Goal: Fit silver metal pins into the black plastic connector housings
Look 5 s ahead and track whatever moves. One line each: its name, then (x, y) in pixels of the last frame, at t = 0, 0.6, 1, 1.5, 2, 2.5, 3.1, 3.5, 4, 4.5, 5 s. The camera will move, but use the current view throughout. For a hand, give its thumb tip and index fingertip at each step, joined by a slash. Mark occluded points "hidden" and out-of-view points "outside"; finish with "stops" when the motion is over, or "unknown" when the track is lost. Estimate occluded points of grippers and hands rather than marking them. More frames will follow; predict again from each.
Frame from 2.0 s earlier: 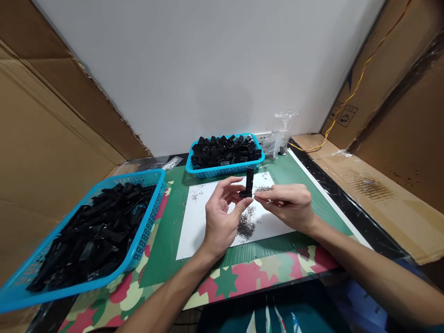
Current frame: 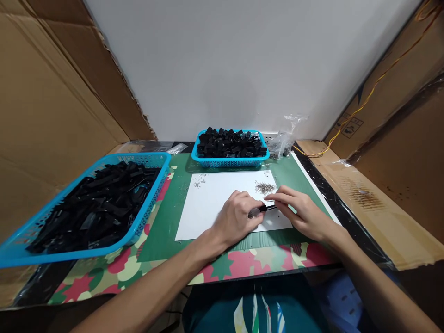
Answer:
black plastic connector housing: (266, 208) (266, 209) (265, 211) (265, 210) (266, 210) (267, 210) (269, 201) (239, 170) (211, 137) hidden hidden
thin metal pin tool: hidden (274, 188) (274, 191) (274, 194) (273, 195) (273, 191) (291, 181) (274, 159) hidden hidden hidden
left hand: (263, 213)/(264, 212) (264, 213)/(262, 216) (265, 214)/(262, 219) (264, 214)/(259, 221) (265, 215)/(265, 216) (266, 214)/(263, 219) (263, 206)/(264, 203) (235, 175)/(233, 171) (214, 138)/(213, 135) (175, 140)/(179, 143) (139, 195)/(126, 196)
right hand: (278, 203)/(264, 200) (266, 194)/(268, 198) (267, 200)/(269, 206) (267, 200)/(269, 208) (269, 195)/(270, 203) (267, 199)/(273, 209) (284, 186)/(280, 188) (279, 164)/(272, 168) (273, 177)/(265, 177) (272, 184)/(264, 186) (271, 189)/(263, 192)

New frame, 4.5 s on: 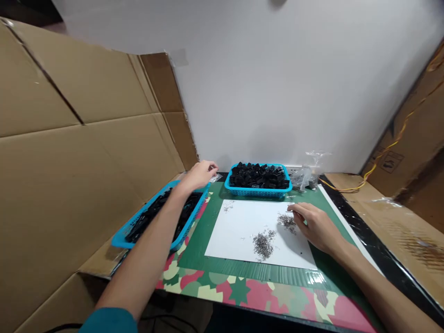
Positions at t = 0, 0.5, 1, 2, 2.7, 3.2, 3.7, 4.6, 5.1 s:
black plastic connector housing: hidden hidden (191, 180) (269, 134) (272, 211) (269, 210) (268, 218) (273, 213) (275, 216)
left hand: (218, 170)/(220, 172) (191, 207)/(183, 207) (194, 184)/(189, 184) (273, 134)/(268, 137) (273, 212)/(275, 212) (273, 207)/(272, 209) (272, 206)/(275, 221) (276, 211)/(283, 214) (279, 213)/(288, 218)
right hand: (295, 212)/(288, 213) (294, 217)/(286, 219) (284, 233)/(286, 237) (282, 238)/(278, 238) (283, 237)/(279, 239) (282, 231)/(286, 235) (286, 214)/(290, 217) (284, 223)/(282, 224) (283, 227)/(278, 229)

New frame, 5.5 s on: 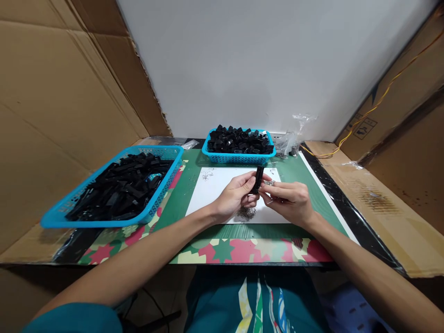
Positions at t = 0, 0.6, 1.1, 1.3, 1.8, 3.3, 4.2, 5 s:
black plastic connector housing: (257, 180) (258, 181) (263, 185) (266, 185) (269, 194) (263, 200) (269, 171) (257, 170)
left hand: (262, 177)/(269, 182) (264, 179)/(272, 179) (265, 185)/(275, 183) (261, 176)/(270, 174) (268, 199)/(265, 194) (266, 203)/(264, 203) (259, 177)/(256, 175) (257, 177)/(249, 173)
right hand: (265, 192)/(258, 193) (264, 193)/(256, 193) (270, 189)/(262, 194) (272, 187)/(265, 192) (274, 195)/(272, 202) (260, 187)/(269, 191) (290, 158)/(289, 165) (269, 190)/(270, 191)

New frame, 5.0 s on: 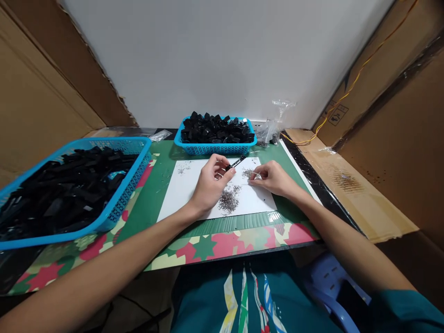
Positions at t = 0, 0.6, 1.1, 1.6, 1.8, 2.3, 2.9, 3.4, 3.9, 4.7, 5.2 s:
black plastic connector housing: (237, 163) (241, 177) (236, 182) (239, 184) (240, 187) (243, 191) (245, 193) (245, 192) (246, 192) (236, 177) (205, 117)
left hand: (236, 170)/(228, 166) (243, 180)/(250, 179) (243, 182)/(245, 185) (242, 183)/(243, 186) (243, 184)/(245, 187) (247, 199)/(243, 195) (249, 200)/(245, 195) (249, 199)/(245, 196) (249, 200)/(246, 197) (240, 180)/(240, 176) (209, 116)/(209, 117)
right hand: (250, 182)/(252, 183) (248, 179)/(252, 180) (243, 183)/(247, 185) (243, 181)/(247, 187) (245, 185)/(248, 190) (251, 188)/(258, 192) (253, 188)/(258, 194) (264, 163)/(257, 165) (246, 175)/(254, 180) (254, 164)/(259, 173) (254, 170)/(258, 179)

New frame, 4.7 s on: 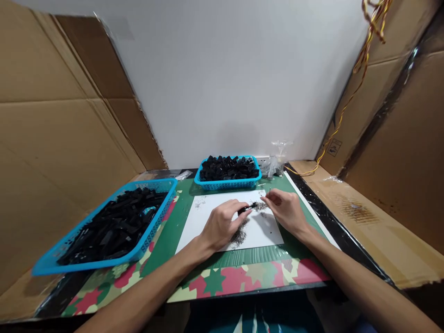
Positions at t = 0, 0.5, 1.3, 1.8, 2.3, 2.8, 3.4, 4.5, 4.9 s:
black plastic connector housing: (246, 208) (222, 159) hidden hidden hidden hidden hidden hidden hidden
black plastic connector housing: hidden hidden hidden hidden hidden (107, 199) (231, 208) (239, 213) (242, 209)
left hand: (249, 211)/(249, 207) (225, 159)/(225, 159) (166, 181)/(158, 187) (150, 219)/(136, 220) (143, 220)/(139, 218) (127, 199)/(121, 197) (245, 191)/(246, 193) (254, 214)/(248, 218) (253, 221)/(258, 205)
right hand: (261, 196)/(267, 204) (262, 201)/(267, 209) (269, 201)/(261, 197) (266, 205)/(261, 206) (261, 211)/(254, 212) (270, 213)/(273, 216) (270, 214)/(273, 216) (254, 216)/(252, 213) (256, 210)/(260, 212)

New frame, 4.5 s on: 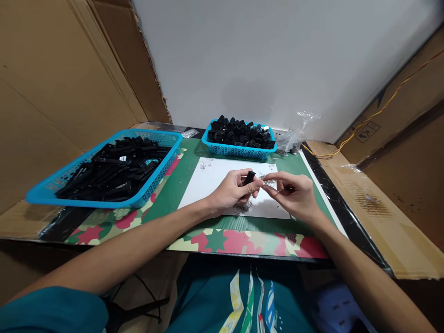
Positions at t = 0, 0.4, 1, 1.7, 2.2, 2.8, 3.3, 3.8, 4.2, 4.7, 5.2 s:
black plastic connector housing: (248, 179) (252, 176) (255, 173) (258, 192) (262, 195) (263, 197) (263, 197) (265, 195) (265, 195) (265, 193) (245, 166)
left hand: (266, 183)/(256, 187) (263, 190)/(269, 176) (256, 169)/(262, 168) (260, 185)/(251, 198) (263, 191)/(254, 201) (263, 195)/(258, 203) (263, 196)/(257, 203) (265, 198)/(254, 205) (263, 197)/(256, 205) (259, 194)/(258, 201) (239, 153)/(241, 175)
right hand: (265, 186)/(262, 183) (269, 179)/(271, 183) (274, 173)/(278, 178) (267, 189)/(270, 194) (270, 192)/(272, 197) (271, 195)/(273, 201) (277, 194)/(270, 194) (274, 182)/(277, 188) (269, 180)/(275, 186) (266, 181)/(273, 187) (276, 165)/(270, 172)

